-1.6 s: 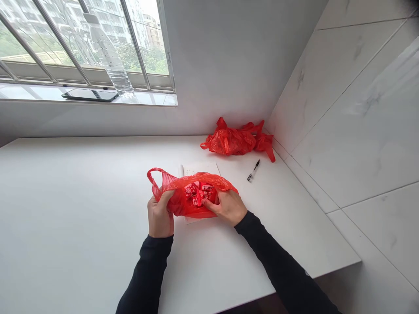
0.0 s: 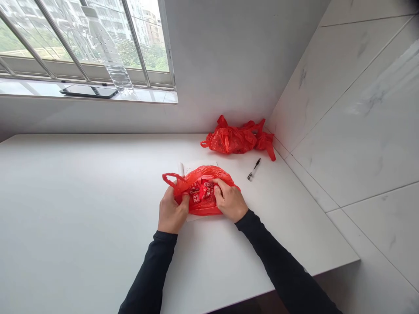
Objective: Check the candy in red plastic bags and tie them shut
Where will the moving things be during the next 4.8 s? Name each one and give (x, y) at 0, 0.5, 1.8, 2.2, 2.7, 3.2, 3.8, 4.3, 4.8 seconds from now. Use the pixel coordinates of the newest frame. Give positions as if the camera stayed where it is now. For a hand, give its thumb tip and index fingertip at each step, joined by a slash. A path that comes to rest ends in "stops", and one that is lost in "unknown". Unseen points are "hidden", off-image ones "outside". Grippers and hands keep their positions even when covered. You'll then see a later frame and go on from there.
left hand: (186, 193)/(185, 180) (185, 193)/(183, 180) (196, 198)/(194, 181) (196, 200)/(193, 178) (189, 202)/(194, 180) (189, 205)/(193, 178) (194, 195)/(192, 182) stops
right hand: (218, 189)/(209, 183) (218, 190)/(210, 182) (210, 200)/(203, 187) (208, 200)/(201, 187) (206, 206)/(196, 196) (203, 209)/(197, 196) (202, 200)/(200, 198) (203, 199)/(208, 208) (205, 199)/(209, 209)

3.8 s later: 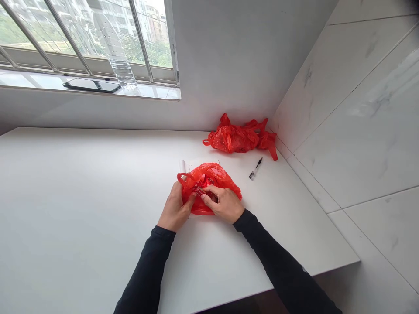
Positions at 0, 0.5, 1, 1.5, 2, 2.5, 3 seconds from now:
left hand: (195, 192)/(193, 178) (193, 191)/(192, 177) (193, 193)/(192, 179) (181, 190)/(175, 171) (182, 190)/(177, 172) (180, 192)/(178, 173) (184, 192)/(181, 174)
right hand: (203, 197)/(201, 195) (205, 196)/(209, 205) (206, 196)/(210, 206) (201, 203)/(196, 198) (211, 194)/(202, 183) (208, 203)/(196, 201) (220, 187)/(217, 175)

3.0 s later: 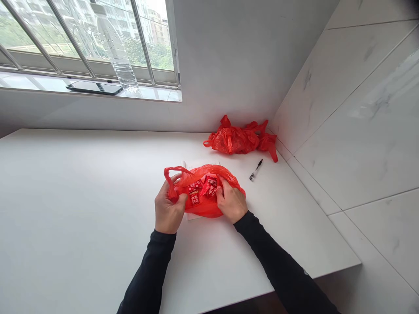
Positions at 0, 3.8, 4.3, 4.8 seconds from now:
red plastic bag of candy: (203, 189) outside outside outside
left hand: (185, 193)/(182, 175) outside/(149, 280) unknown
right hand: (220, 189)/(218, 177) outside outside outside/(260, 297)

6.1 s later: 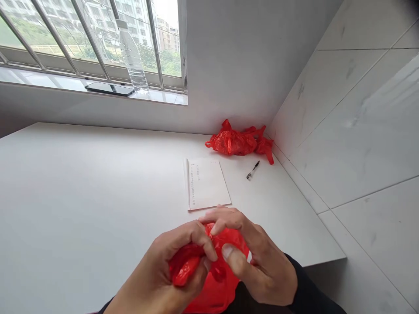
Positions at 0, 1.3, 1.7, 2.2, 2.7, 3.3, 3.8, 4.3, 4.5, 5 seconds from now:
red plastic bag of candy: (213, 266) (208, 245) (209, 256) (216, 255) outside outside hidden hidden hidden hidden
left hand: (211, 257)/(213, 264) (170, 263)/(168, 275) (209, 249)/(208, 243) (204, 244)/(187, 228) unknown
right hand: (227, 252)/(213, 242) (243, 213)/(233, 203) (224, 239)/(218, 219) (241, 229)/(234, 221) (225, 242)/(233, 217) (226, 240)/(230, 221) (222, 235)/(221, 222) (227, 200)/(225, 191) (235, 174)/(235, 172) (233, 146)/(231, 147)

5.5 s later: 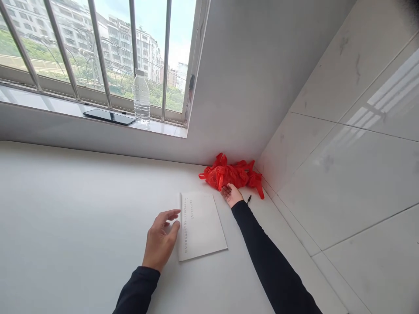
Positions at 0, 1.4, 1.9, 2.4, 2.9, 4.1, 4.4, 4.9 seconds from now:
red plastic bag of candy: hidden (198, 232) (201, 244) (204, 273) (213, 293) (211, 306) (208, 313) outside
left hand: (179, 221)/(180, 214) (184, 219)/(180, 208) (190, 231)/(195, 225) (177, 262)/(181, 239) (180, 272)/(170, 250) (183, 297)/(186, 272) (173, 308)/(175, 293) (201, 313)/(202, 305)

